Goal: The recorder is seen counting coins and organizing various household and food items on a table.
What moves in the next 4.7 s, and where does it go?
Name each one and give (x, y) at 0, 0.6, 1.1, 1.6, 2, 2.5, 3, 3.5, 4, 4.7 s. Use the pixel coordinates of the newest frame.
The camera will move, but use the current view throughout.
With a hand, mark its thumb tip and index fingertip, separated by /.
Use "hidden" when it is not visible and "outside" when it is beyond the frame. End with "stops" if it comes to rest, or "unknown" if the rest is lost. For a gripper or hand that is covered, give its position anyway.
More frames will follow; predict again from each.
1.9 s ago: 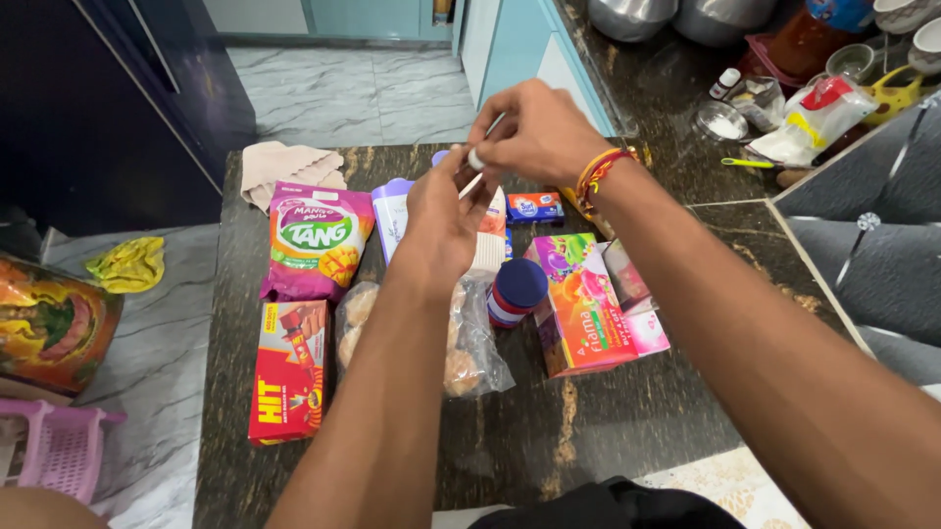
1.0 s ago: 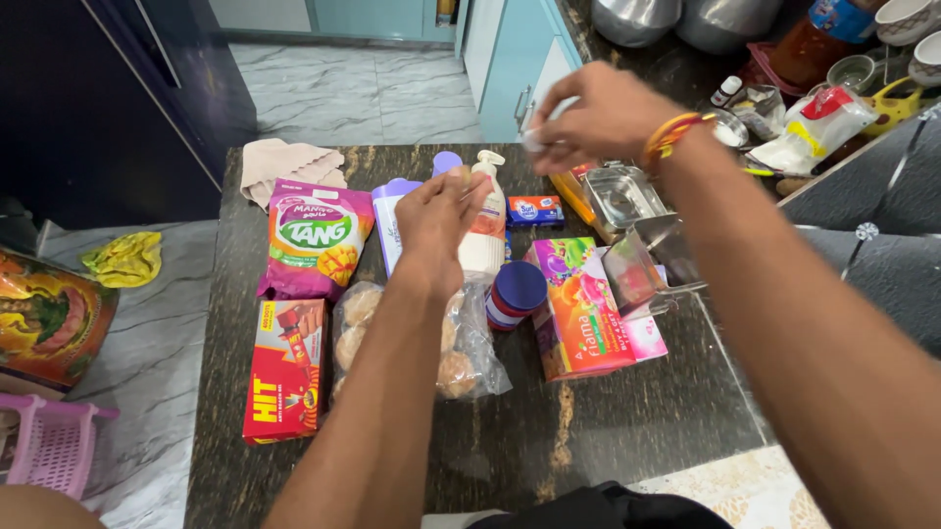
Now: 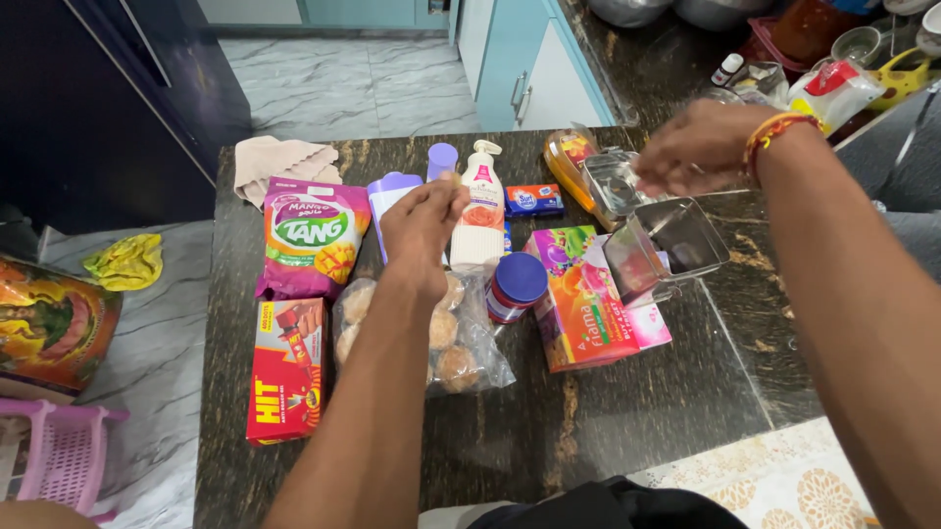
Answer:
brass-colored coin: hidden (492, 172) (620, 177) (680, 218) hidden hidden hidden hidden hidden hidden
brass-colored coin: hidden hidden hidden hidden (492, 197) (526, 182) (543, 182) (649, 170) (676, 223) hidden
silver coin: hidden hidden hidden hidden hidden hidden (518, 190) (519, 193) (518, 196) (546, 195)
left hand: (447, 181)/(452, 187) (497, 165)/(503, 168) (476, 180)/(493, 179) (483, 194)/(490, 189) (485, 191)/(486, 189) (524, 184)/(532, 183) (508, 167)/(532, 182) (512, 192)/(526, 185) (507, 190)/(525, 192) (536, 190)/(544, 200)
right hand: (640, 171)/(642, 183) (519, 164)/(506, 160) (629, 174)/(616, 171) (686, 217)/(681, 212) (693, 227)/(691, 222) (545, 179)/(533, 178) (550, 184)/(544, 181) (657, 171)/(653, 167) (682, 222)/(673, 216) (601, 191)/(593, 193)

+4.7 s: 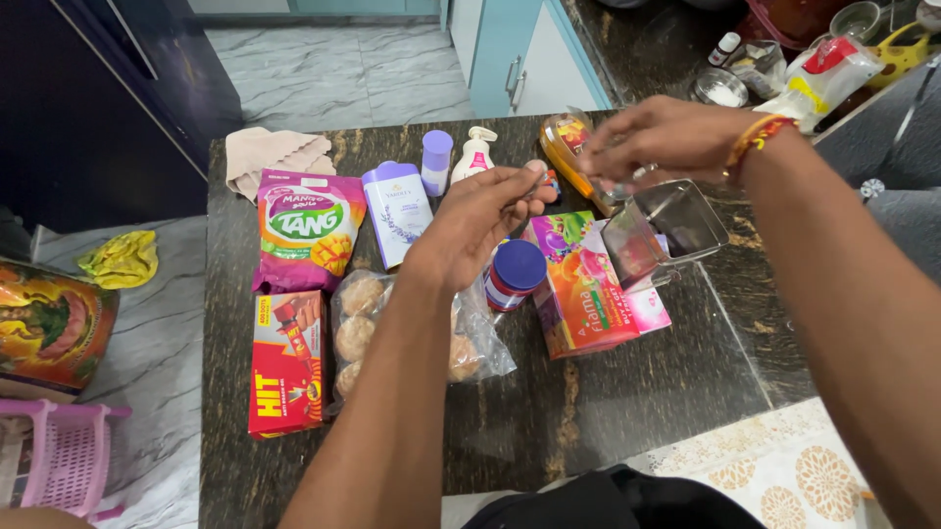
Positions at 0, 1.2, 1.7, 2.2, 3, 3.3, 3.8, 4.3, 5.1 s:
red jar with blue lid: (515, 275) (515, 275) (515, 275) (515, 275) (515, 275) (515, 275) (511, 269) (508, 261) (498, 207)
silver coin: (538, 176) (675, 191) hidden hidden hidden hidden hidden hidden hidden
silver coin: hidden (520, 174) (512, 169) (532, 170) (675, 186) hidden hidden hidden hidden
left hand: (529, 171)/(537, 181) (510, 174)/(514, 172) (504, 170)/(510, 167) (514, 178)/(523, 171) (445, 184)/(446, 180) (443, 201)/(448, 201) (532, 275)/(505, 230) (515, 251)/(504, 228) (455, 171)/(474, 184)
right hand: (595, 171)/(587, 173) (689, 181)/(685, 188) (681, 208)/(675, 213) (538, 156)/(535, 162) (676, 189)/(679, 185) (659, 168)/(667, 169) (541, 190)/(537, 191) (524, 263)/(514, 223) (501, 183)/(497, 204)

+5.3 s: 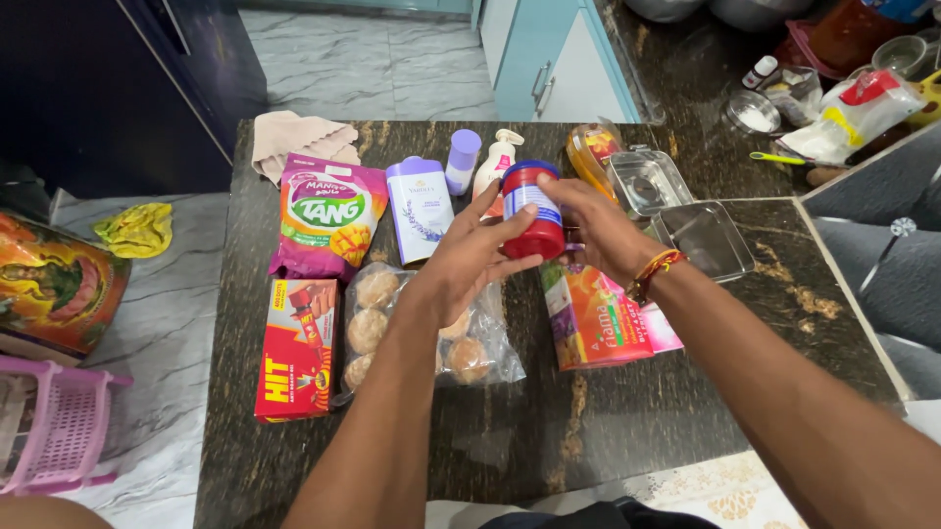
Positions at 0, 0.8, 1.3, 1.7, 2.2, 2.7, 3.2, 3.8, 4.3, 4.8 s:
red jar with blue lid: (532, 212) (542, 217) (541, 239) (534, 267) (533, 284) (526, 293) stops
small lavender roll-on bottle: (462, 162) (462, 162) (462, 162) (462, 162) (462, 162) (462, 162) (456, 172) (475, 164) (484, 192) (511, 167)
left hand: (528, 208)/(499, 186) (557, 230)/(510, 180) (533, 253)/(499, 240) (432, 226)/(428, 227) (425, 234)/(406, 226) (445, 220)/(440, 212) (446, 217)/(441, 211) (453, 211)/(439, 204) (459, 172)/(494, 209) (451, 149)/(501, 197)
right hand: (544, 181)/(532, 200) (536, 189)/(541, 185) (533, 207)/(560, 208) (526, 273)/(529, 230) (526, 319)/(519, 263) (483, 197)/(490, 151) (468, 187)/(455, 139) (486, 154)/(498, 132) (500, 147)/(493, 164) (498, 159)/(523, 130)

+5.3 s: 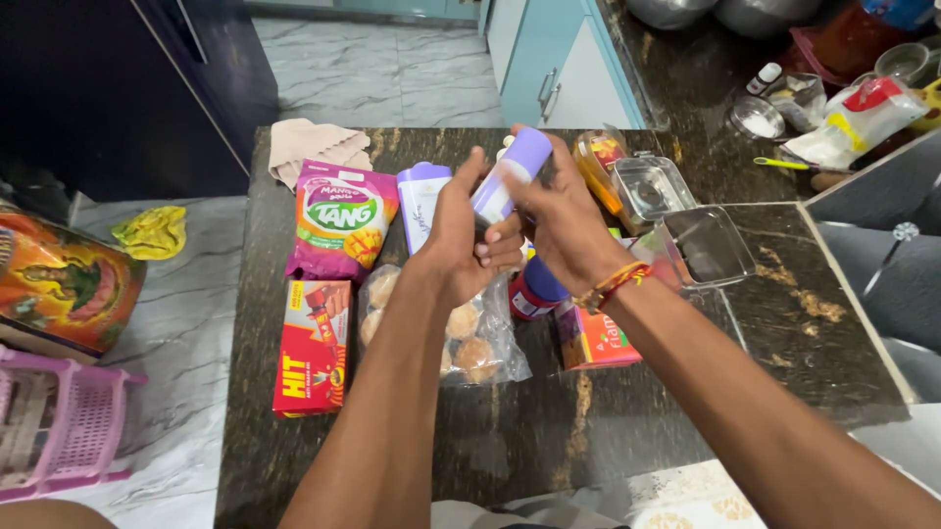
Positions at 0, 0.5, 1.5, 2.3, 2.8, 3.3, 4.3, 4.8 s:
small lavender roll-on bottle: (510, 175) (509, 190) (473, 198) (469, 188) stops
left hand: (475, 148)/(505, 202) (457, 175)/(509, 221) (443, 243)/(452, 249) (425, 235)/(432, 239) (409, 242)/(405, 237) (380, 266)/(343, 243) (428, 238)/(390, 236) (413, 217)/(385, 227)
right hand: (515, 170)/(523, 131) (506, 169)/(513, 146) (459, 199)/(476, 157) (454, 206)/(470, 164) (487, 267)/(490, 251) (467, 271)/(468, 261) (447, 241)/(464, 222) (431, 247)/(436, 227)

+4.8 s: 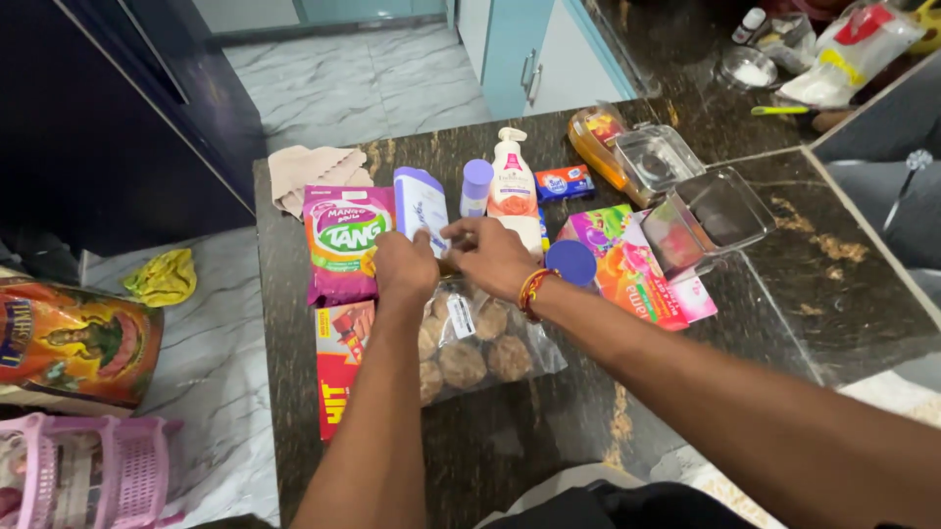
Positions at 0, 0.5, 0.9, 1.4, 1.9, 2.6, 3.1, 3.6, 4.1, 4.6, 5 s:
white and lavender talcum powder tin: (422, 210) (388, 181) (383, 182) (421, 160) (425, 174) (432, 183) (418, 208) (439, 226) (450, 235) (458, 246) (475, 250)
red HIT box: (341, 364) (341, 364) (341, 364) (341, 364) (341, 364) (341, 364) (341, 364) (341, 364) (341, 364) (341, 364) (412, 378)
left hand: (424, 229)/(398, 244) (355, 196)/(379, 199) (271, 205)/(357, 217) (281, 195)/(371, 207) (314, 171)/(384, 176) (323, 185)/(384, 182) (352, 209)/(395, 230) (398, 233)/(416, 242) (410, 268)/(412, 269) (341, 333)/(327, 320) (394, 319)/(325, 302)
right hand: (448, 257)/(449, 236) (403, 272)/(398, 208) (392, 239)/(378, 160) (361, 309)/(350, 214) (422, 171)/(425, 92) (428, 190)/(433, 115) (449, 290)/(441, 234) (456, 248)/(443, 262) (457, 234)/(454, 253) (458, 260)/(459, 259) (443, 269)/(431, 274)

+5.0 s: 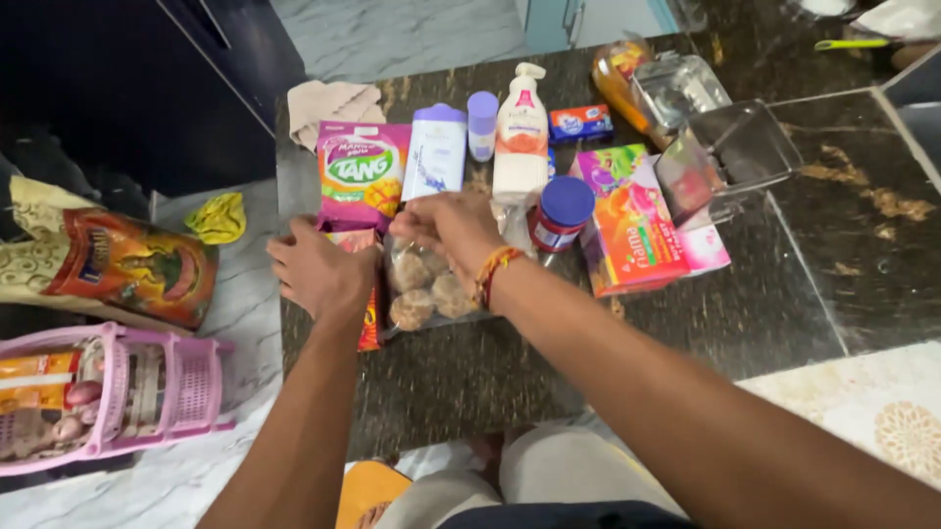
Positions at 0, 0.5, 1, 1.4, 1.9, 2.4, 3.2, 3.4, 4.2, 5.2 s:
red HIT box: (362, 287) (370, 305) (382, 217) (394, 217) (391, 219) (387, 203) (372, 206) (369, 207) (357, 195) (345, 216)
left hand: (374, 247)/(309, 223) (392, 260)/(340, 255) (385, 144)/(376, 163) (369, 142)/(395, 149) (374, 176)/(407, 185) (374, 165)/(423, 189) (350, 154)/(400, 157) (340, 156)/(402, 142) (313, 160)/(364, 133) (313, 179)/(363, 162)
right hand: (421, 200)/(410, 204) (421, 212)/(412, 214) (395, 175)/(367, 193) (435, 191)/(407, 191) (354, 285)/(396, 203) (306, 297)/(363, 200) (351, 291)/(398, 190) (341, 302)/(375, 202) (355, 260)/(336, 226) (347, 231)/(346, 209)

